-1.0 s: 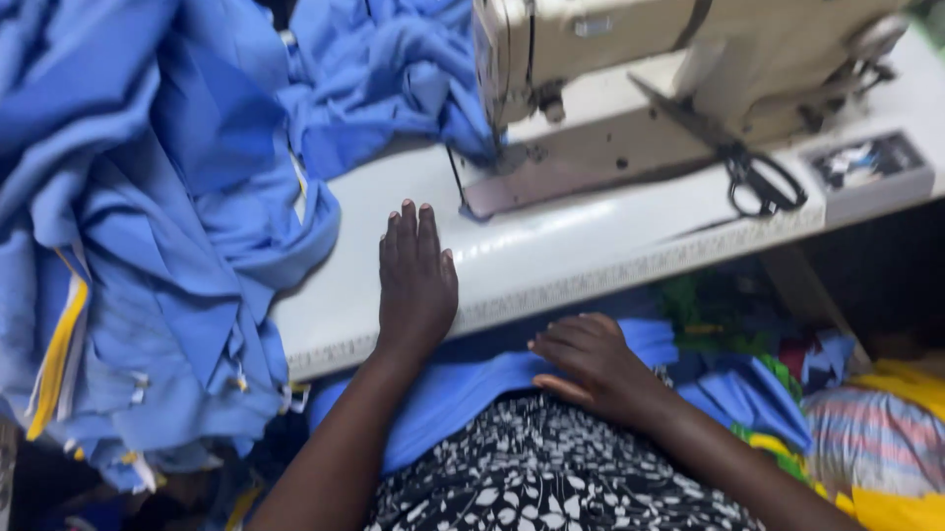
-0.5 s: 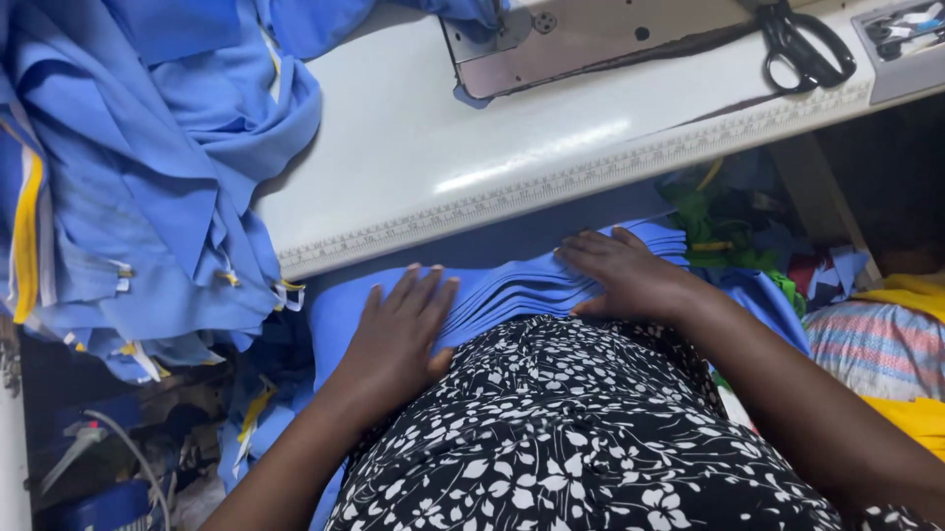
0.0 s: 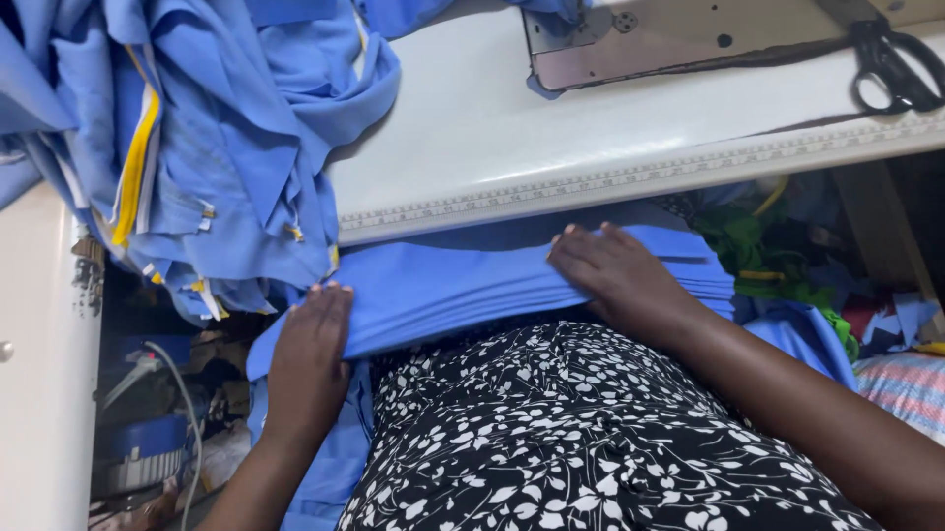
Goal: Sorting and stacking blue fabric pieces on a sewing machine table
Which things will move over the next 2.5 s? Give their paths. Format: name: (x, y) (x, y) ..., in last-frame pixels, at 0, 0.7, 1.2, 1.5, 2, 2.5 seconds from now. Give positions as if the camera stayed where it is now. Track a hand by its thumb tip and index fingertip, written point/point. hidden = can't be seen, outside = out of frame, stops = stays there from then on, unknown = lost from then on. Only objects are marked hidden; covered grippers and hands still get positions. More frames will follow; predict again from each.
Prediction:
flat blue fabric panel: (480, 265) (483, 271) (478, 261) (579, 201) (449, 137) (460, 169)
left hand: (334, 353)/(349, 290) (449, 326)/(442, 311) (343, 251)/(350, 245) (388, 277)/(399, 237) (391, 251)/(383, 191) (500, 150)/(495, 159)
right hand: (588, 301)/(551, 258) (501, 315)/(507, 303) (591, 262)/(549, 238) (857, 171)/(784, 80) (666, 209)/(666, 138) (535, 104)/(551, 66)

